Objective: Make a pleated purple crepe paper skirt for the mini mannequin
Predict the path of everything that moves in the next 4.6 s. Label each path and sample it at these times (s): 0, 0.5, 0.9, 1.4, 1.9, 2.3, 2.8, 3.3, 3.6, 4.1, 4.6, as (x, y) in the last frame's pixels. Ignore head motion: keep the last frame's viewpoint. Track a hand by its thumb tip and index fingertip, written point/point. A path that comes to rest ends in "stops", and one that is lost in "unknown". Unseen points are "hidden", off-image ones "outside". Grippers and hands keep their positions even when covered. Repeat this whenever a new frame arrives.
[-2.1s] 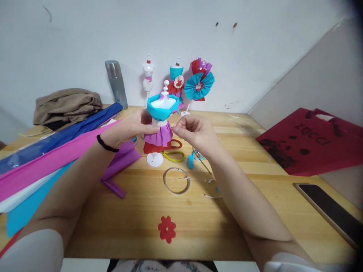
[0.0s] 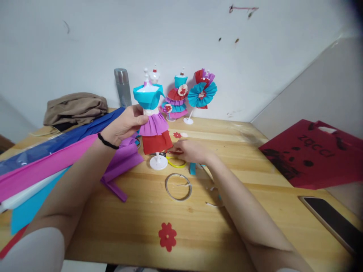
mini mannequin with teal top and purple and red skirt: (153, 123) (149, 117) (148, 113) (153, 114) (157, 116) stops
scissors with red and yellow handles: (174, 159) (175, 157) (204, 134) (182, 134) (182, 133) (181, 133) (180, 133) (182, 134) (182, 134) (184, 134) (186, 134)
left hand: (152, 119)/(157, 111) (150, 106)/(147, 111) (149, 101)/(147, 104) (155, 103)/(152, 105) (158, 105)/(156, 104) (159, 105)/(156, 105) (158, 105)/(156, 104) (159, 105)/(156, 105) stops
right hand: (179, 155)/(179, 156) (180, 160)/(173, 152) (194, 144)/(188, 132) (173, 138)/(176, 128) (172, 138)/(174, 128) (172, 139)/(174, 128) (171, 137)/(173, 127) (171, 137)/(173, 127) (171, 138)/(176, 132) (171, 137)/(178, 133) (174, 136)/(181, 133)

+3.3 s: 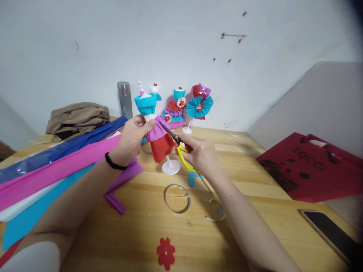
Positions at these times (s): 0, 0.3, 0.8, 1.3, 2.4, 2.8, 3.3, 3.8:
scissors with red and yellow handles: (180, 146) (180, 146) (183, 146) (185, 146) (186, 146) (189, 146) stops
right hand: (170, 149)/(172, 138) (170, 150)/(175, 144) (171, 149)/(177, 145) (173, 148)/(180, 145) (173, 149)/(183, 147) (176, 151)/(187, 146) stops

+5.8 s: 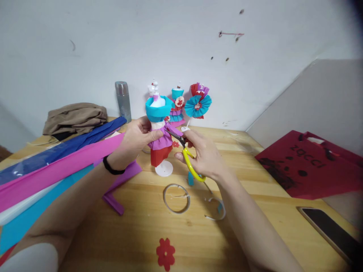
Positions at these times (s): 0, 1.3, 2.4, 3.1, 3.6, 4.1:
mini mannequin with teal top and purple and red skirt: (160, 136) (159, 135) (155, 141) stops
scissors with red and yellow handles: (185, 147) (184, 146) (180, 161) (177, 167) (192, 172) (192, 172)
thin roll of white tape: (176, 199) (176, 199) (176, 199) (176, 199) (179, 196) (188, 192)
left hand: (168, 133)/(162, 124) (164, 129)/(160, 126) (158, 141)/(160, 132) (155, 144)/(159, 128) (139, 135)/(147, 116) (147, 183)/(135, 195)
right hand: (170, 152)/(182, 146) (171, 148)/(178, 146) (179, 166)/(182, 164) (181, 168)/(175, 171) (177, 183)/(175, 187) (182, 172)/(186, 173)

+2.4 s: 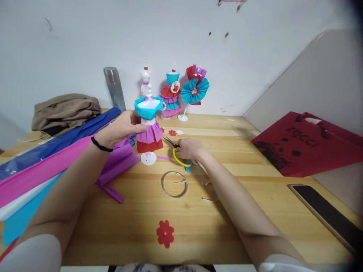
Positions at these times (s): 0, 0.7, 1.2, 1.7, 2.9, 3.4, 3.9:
scissors with red and yellow handles: (176, 149) (173, 155) (187, 159) stops
thin roll of white tape: (174, 184) (174, 184) (176, 183) (181, 178) (193, 176) hidden (198, 160)
left hand: (152, 130)/(154, 121) (149, 133)/(153, 117) (131, 124)/(139, 104) (142, 173)/(131, 185) (181, 168)/(181, 167) (191, 147)/(189, 152) (194, 147)/(188, 153)
right hand: (177, 154)/(179, 152) (178, 156)/(173, 160) (174, 170)/(173, 174) (179, 160)/(182, 160) (185, 151)/(189, 150) (204, 155)/(199, 150) (190, 147)/(189, 141)

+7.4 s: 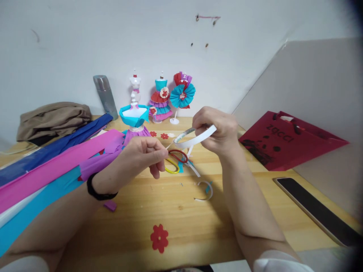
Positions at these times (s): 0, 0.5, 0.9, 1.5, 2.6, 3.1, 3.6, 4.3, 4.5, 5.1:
scissors with red and yellow handles: (172, 159) (172, 159) (172, 159) (172, 159) (172, 159) (172, 159) (176, 150) (180, 141) (195, 155) (192, 176)
thin roll of white tape: (195, 137) (177, 131) (164, 130) (171, 151) (173, 138) (182, 154) (172, 162) (165, 168) (165, 171) (162, 167)
left hand: (175, 154)/(163, 164) (169, 139)/(163, 146) (162, 131)/(156, 140) (161, 152)/(156, 159) (165, 144)/(160, 148) (170, 154)/(169, 164) (166, 158)/(164, 167) (162, 166)/(158, 174) (162, 164)/(158, 173) (161, 162)/(157, 171)
right hand: (193, 128)/(198, 134) (181, 123)/(177, 126) (174, 130)/(167, 125) (173, 140)/(178, 147) (183, 131)/(184, 139) (182, 122)/(179, 131) unknown

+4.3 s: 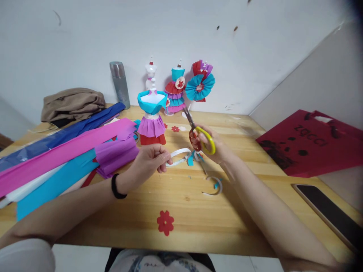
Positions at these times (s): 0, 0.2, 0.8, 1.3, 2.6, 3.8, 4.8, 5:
scissors with red and yellow handles: (196, 132) (215, 145) (208, 166) (197, 168) (181, 203) (171, 190) stops
thin roll of white tape: (178, 157) (178, 160) (174, 156) (174, 153) (173, 163) stops
left hand: (175, 155)/(170, 163) (175, 153)/(170, 162) (173, 152)/(169, 161) (171, 150)/(168, 158) (174, 171)/(173, 176) (167, 144)/(168, 145) (151, 140)/(151, 149) (144, 133)/(144, 142)
right hand: (195, 135)/(191, 128) (229, 144)/(198, 146) (224, 164)/(200, 172) (201, 164)/(187, 177) (182, 210)/(176, 200) (181, 144)/(181, 152) (164, 141)/(158, 143) (166, 131)/(165, 131)

